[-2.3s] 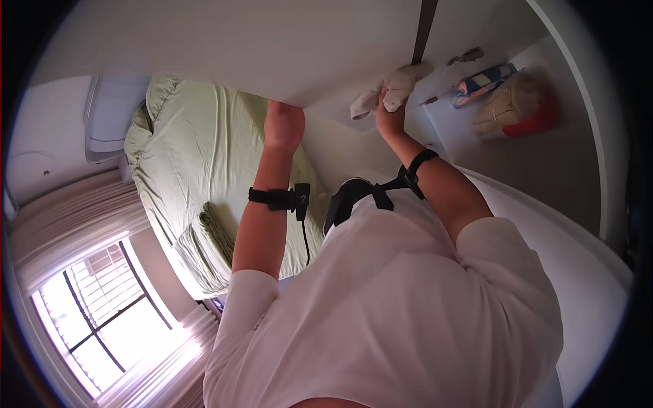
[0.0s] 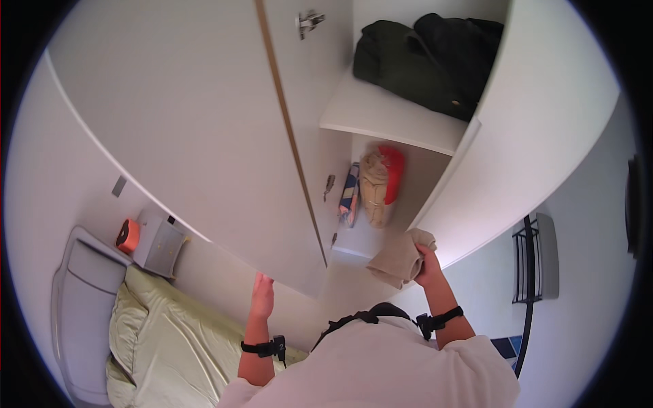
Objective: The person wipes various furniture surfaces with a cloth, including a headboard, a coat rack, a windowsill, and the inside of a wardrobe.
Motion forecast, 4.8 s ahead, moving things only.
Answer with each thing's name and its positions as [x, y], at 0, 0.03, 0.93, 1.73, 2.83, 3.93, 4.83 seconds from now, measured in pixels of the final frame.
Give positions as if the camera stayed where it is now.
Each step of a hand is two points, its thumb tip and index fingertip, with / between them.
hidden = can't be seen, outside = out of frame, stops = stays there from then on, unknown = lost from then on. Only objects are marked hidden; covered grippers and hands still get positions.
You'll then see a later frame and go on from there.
beige cloth: [401, 257] [407, 258] [524, 260] [536, 228] [525, 144] [541, 227] [524, 158]
white wardrobe door with brown strip: [194, 133] [197, 126] [327, 214] stops
plain white wardrobe door: [531, 133] [537, 138] [506, 130] [515, 115] [518, 140] stops
left hand: [274, 277]/[276, 267] [269, 277]/[270, 267] [447, 238]/[439, 225] [513, 200]/[516, 181] [534, 161]/[517, 142] [539, 223]/[535, 219] [521, 168]/[515, 162]
right hand: [417, 243]/[406, 241] [422, 244]/[411, 241] [531, 247]/[522, 241] [545, 227]/[536, 212] [556, 210]/[554, 204] [558, 208]/[557, 203] [528, 164]/[526, 158]

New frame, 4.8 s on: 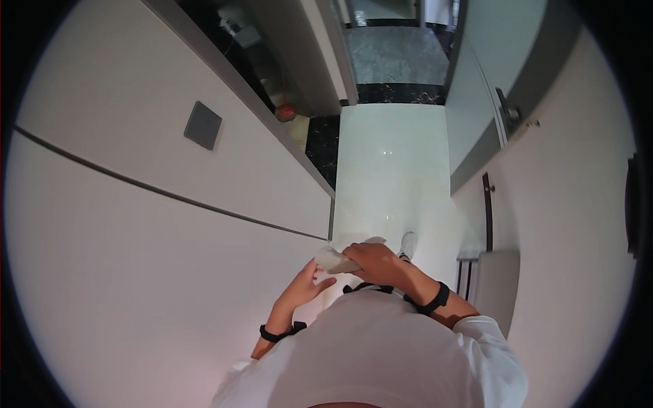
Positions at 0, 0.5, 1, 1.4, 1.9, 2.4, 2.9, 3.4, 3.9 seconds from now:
beige cloth: [342, 259] [378, 163] [344, 241] [326, 382] outside outside outside outside [154, 398]
left hand: [332, 279]/[328, 259] [382, 174]/[371, 162] [346, 257]/[330, 254] [328, 384]/[311, 384] outside outside outside outside outside
right hand: [356, 269]/[348, 256] [380, 170]/[373, 156] [345, 238]/[331, 230] [327, 367]/[301, 373] outside outside outside [167, 406]/outside [139, 377]/[140, 375]

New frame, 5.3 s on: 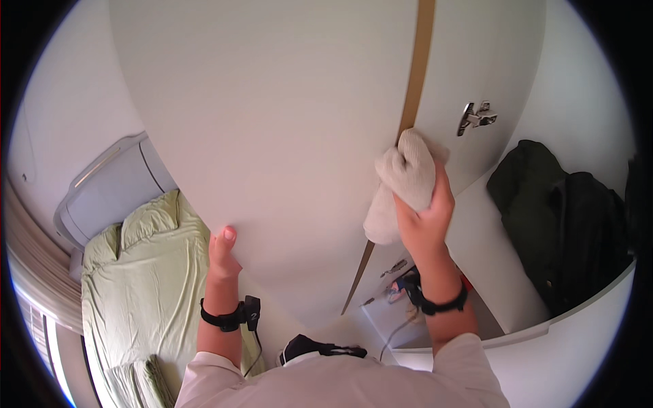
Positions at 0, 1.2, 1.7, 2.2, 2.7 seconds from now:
beige cloth: [403, 184] [471, 40] [464, 20] outside outside
white wardrobe door with brown strip: [286, 143] [347, 153] [288, 187] [287, 167] [328, 91]
left hand: [226, 231]/[242, 202] [273, 239]/[277, 243] [215, 231]/[234, 206] [220, 232]/[232, 206] [254, 230]/[253, 245]
right hand: [401, 188]/[421, 160] [451, 6]/outside unknown

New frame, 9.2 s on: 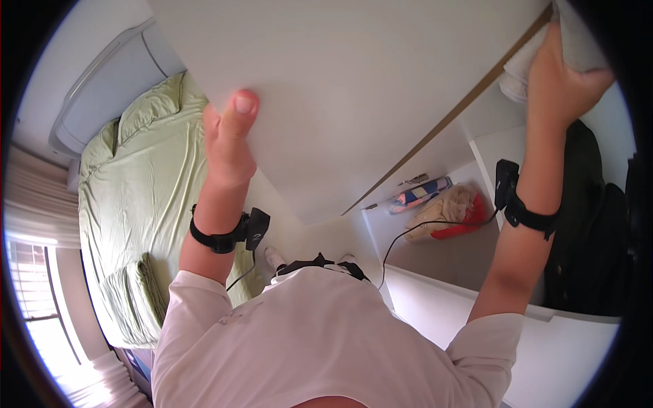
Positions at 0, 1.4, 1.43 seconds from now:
beige cloth: [556, 51] [510, 94] [510, 95]
white wardrobe door with brown strip: [347, 87] [333, 77] [333, 77]
left hand: [239, 86]/[266, 86] [226, 115]/[251, 75] [229, 114]/[251, 83]

